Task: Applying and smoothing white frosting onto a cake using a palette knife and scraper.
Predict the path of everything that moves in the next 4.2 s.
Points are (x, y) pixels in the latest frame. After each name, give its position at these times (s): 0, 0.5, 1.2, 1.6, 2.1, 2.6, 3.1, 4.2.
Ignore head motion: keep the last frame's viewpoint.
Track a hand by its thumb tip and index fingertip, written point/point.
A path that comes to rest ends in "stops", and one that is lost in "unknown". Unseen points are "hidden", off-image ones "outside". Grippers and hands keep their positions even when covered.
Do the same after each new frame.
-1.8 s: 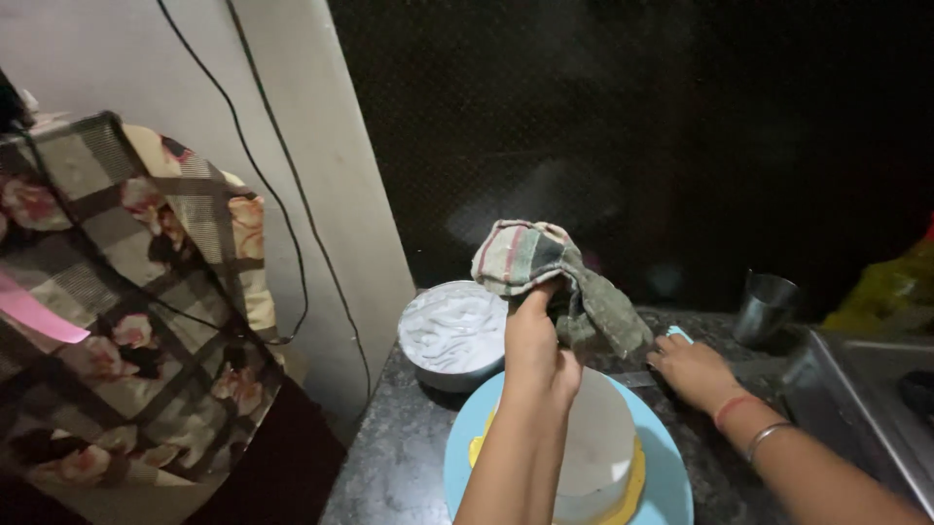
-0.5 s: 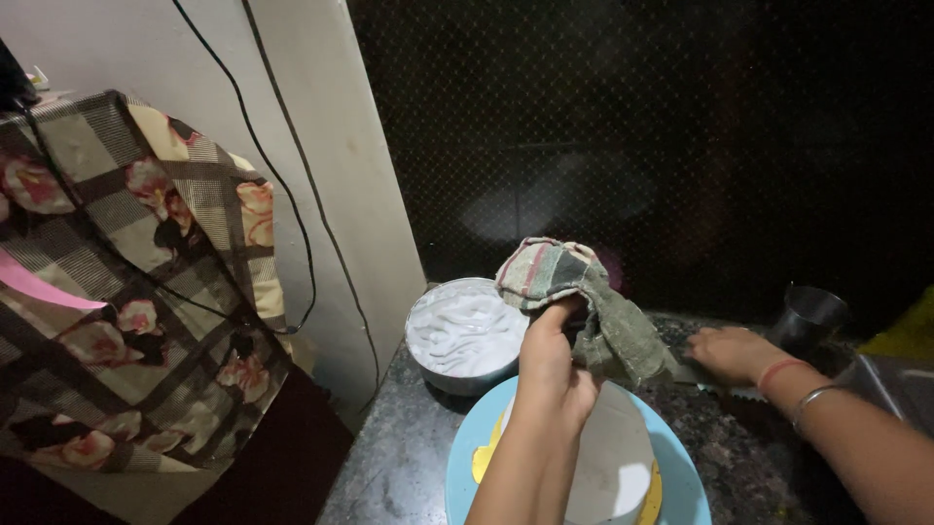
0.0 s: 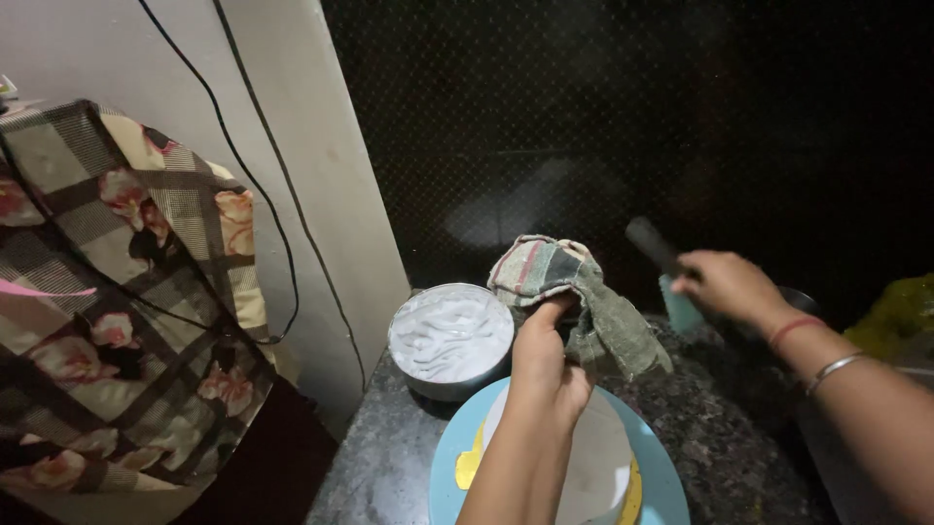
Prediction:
green checked cloth: (574, 295) (574, 296) (597, 293) (750, 297) (930, 357) outside outside (590, 314)
steel ruler and teal triangular scraper: (677, 289) (686, 249) (758, 220) outside outside outside outside outside
left hand: (564, 292)/(580, 280) (562, 294)/(580, 283) (590, 291)/(601, 280) (734, 295)/(764, 291) (910, 344)/outside outside outside (554, 296)/(585, 282)
right hand: (675, 296)/(674, 281) (687, 238)/(697, 231) (776, 183)/(781, 191) outside outside outside outside (664, 293)/(639, 293)

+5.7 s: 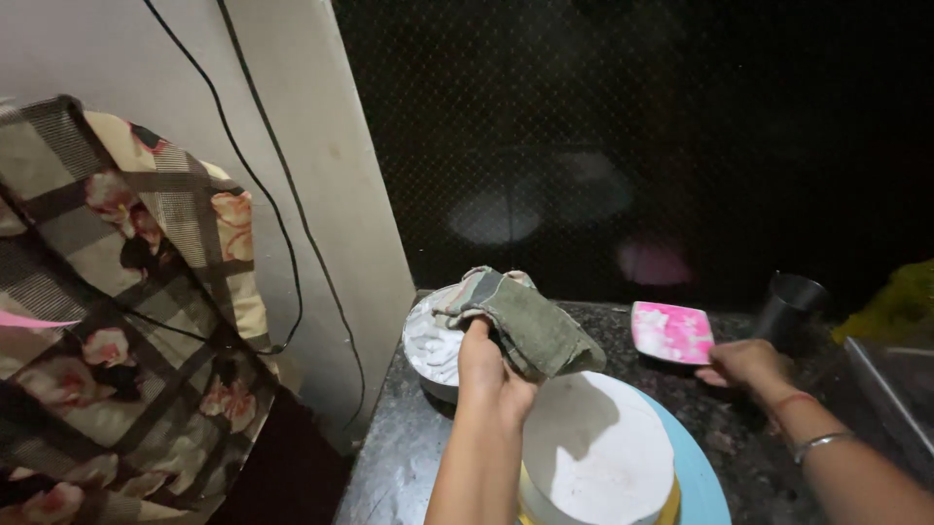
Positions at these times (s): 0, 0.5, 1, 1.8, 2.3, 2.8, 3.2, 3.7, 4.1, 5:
green checked cloth: (518, 318) (502, 322) (510, 346) (509, 361) (517, 368) (556, 426) (584, 451) (595, 499) (615, 523) (619, 515)
small pink square dish: (673, 334) (747, 334) stops
blue turntable with white frosted cake: (601, 474) (601, 474) (617, 443) (658, 394) (660, 379) (680, 388) stops
left hand: (484, 307)/(513, 291) (471, 308)/(496, 288) (476, 326)/(503, 306) (474, 345)/(504, 325) (481, 352)/(512, 334) (514, 401)/(542, 396) (537, 433)/(544, 427) (548, 454)/(544, 442) (555, 452)/(542, 437) (572, 451)/(567, 455)
right hand: (711, 351)/(705, 356) (740, 400)/(725, 406) (700, 414)/(685, 417) (743, 371)/(735, 378) (756, 372)/(750, 381) (740, 401)/(729, 386) (614, 460)/(620, 457) (628, 477)/(640, 442) (653, 466)/(649, 470) (687, 457)/(693, 449)

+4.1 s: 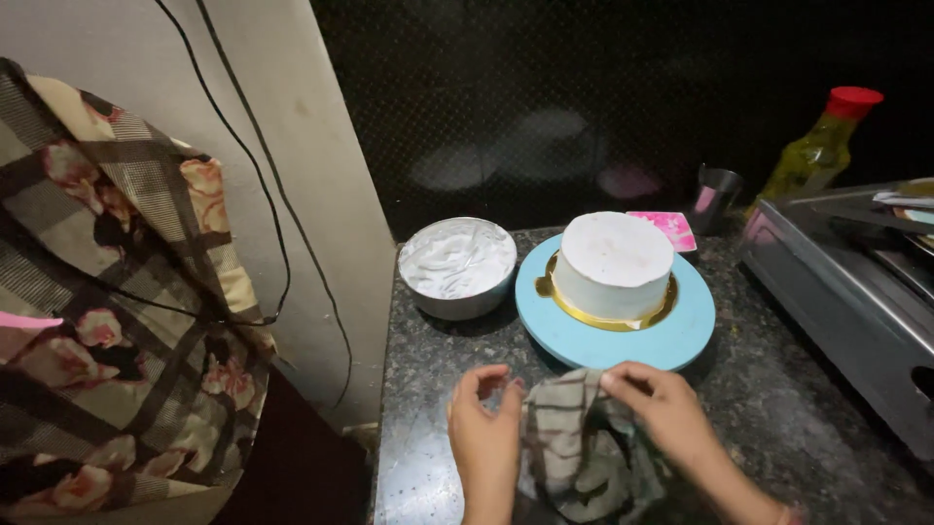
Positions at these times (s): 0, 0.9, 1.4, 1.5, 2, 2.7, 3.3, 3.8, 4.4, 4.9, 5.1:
green checked cloth: (584, 440) (585, 429) (550, 428) (573, 425) (598, 412) (589, 413) (595, 425) (590, 430) (561, 399) (550, 402) (566, 411)
left hand: (519, 387)/(505, 376) (535, 383)/(531, 389) (479, 367)/(490, 370) (515, 363)/(528, 356) (594, 397)/(604, 373) (551, 391)/(539, 377) (563, 368)/(567, 394) (552, 372)/(562, 380) (528, 371)/(538, 372) (525, 372)/(546, 387) (541, 396)/(574, 380)
right hand: (609, 382)/(607, 388) (634, 363)/(639, 356) (644, 396)/(645, 367) (607, 401)/(592, 360) (606, 407)/(596, 399) (589, 398)/(577, 388) (592, 401)/(566, 408) (581, 405)/(584, 399) (557, 428)/(539, 389) (581, 408)/(572, 374) (576, 415)/(549, 363)

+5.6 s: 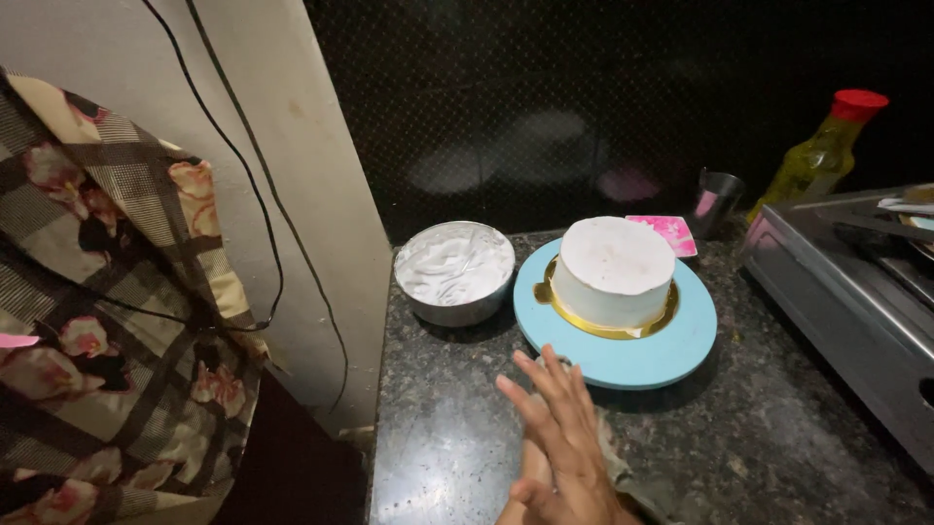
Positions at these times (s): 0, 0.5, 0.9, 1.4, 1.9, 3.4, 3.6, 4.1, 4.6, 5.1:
green checked cloth: (610, 459) (514, 404) (549, 397) (535, 415) (571, 424) (509, 428) (495, 427) (529, 392) (521, 397) (510, 386)
left hand: (557, 441)/(555, 390) (502, 387)/(539, 382) (521, 367)/(531, 363) (518, 375)/(507, 371) (551, 386)/(549, 375) (565, 375)/(529, 350) (538, 372)/(517, 350) (541, 369)/(533, 362) (536, 389)/(521, 358) (514, 417)/(491, 383)
right hand: (513, 474)/(508, 376) (567, 378)/(531, 385) (554, 438)/(556, 399) (605, 386)/(598, 376) (586, 373)/(588, 378) (586, 351)/(542, 347) (571, 371)/(543, 357) (564, 362)/(541, 366) (549, 392)/(548, 366) (528, 435)/(517, 395)

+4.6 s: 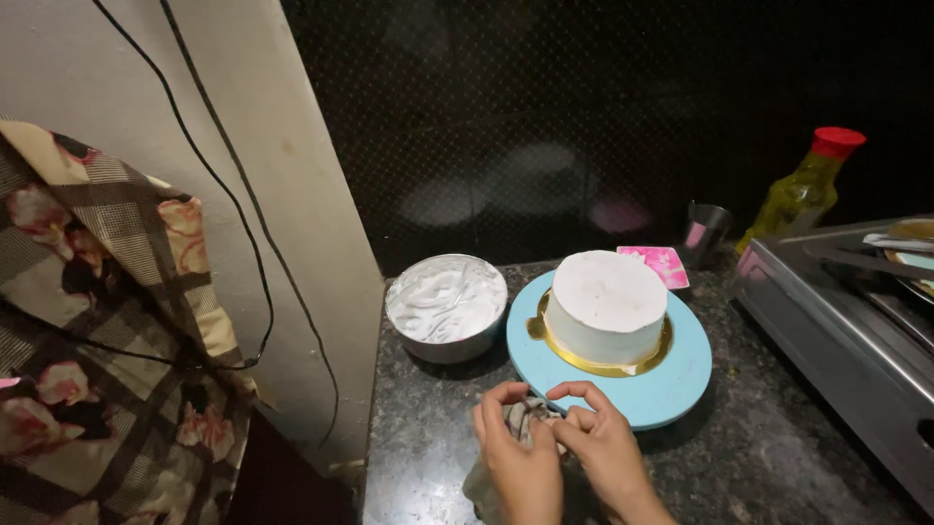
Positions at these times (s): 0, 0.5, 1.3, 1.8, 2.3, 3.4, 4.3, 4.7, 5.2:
green checked cloth: (522, 435) (509, 421) (517, 485) stops
left hand: (537, 425)/(521, 391) (515, 451)/(490, 416) (520, 453)/(494, 417) (518, 456)/(493, 421) (516, 451)/(494, 419) stops
right hand: (551, 427)/(549, 398) (529, 472)/(518, 429) (531, 477)/(521, 429) (530, 478)/(517, 429) (524, 464)/(520, 430) (522, 468)/(511, 428) stops

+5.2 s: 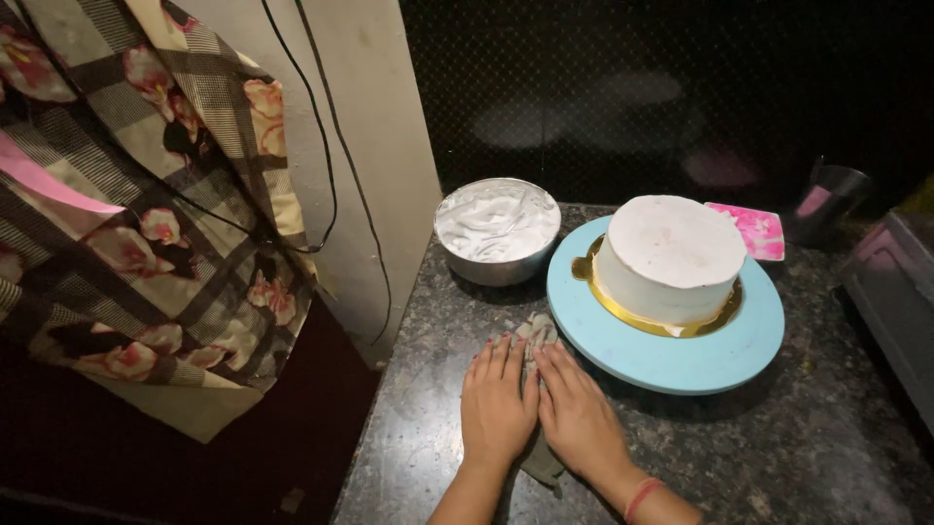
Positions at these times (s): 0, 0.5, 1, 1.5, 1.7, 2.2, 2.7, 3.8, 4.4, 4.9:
left hand: (532, 372)/(518, 341) (535, 372)/(519, 340) (534, 371)/(518, 340) (535, 371)/(519, 340) (535, 369)/(519, 339) (579, 324)/(575, 302) (587, 278)/(565, 263) (580, 307)/(575, 273) (571, 302)/(569, 267) (574, 301)/(570, 266)
right hand: (543, 391)/(542, 350) (545, 390)/(543, 349) (545, 389)/(542, 347) (546, 389)/(543, 347) (546, 387)/(544, 348) (656, 365)/(640, 354) (756, 334)/(781, 295) (753, 304)/(753, 279) stops

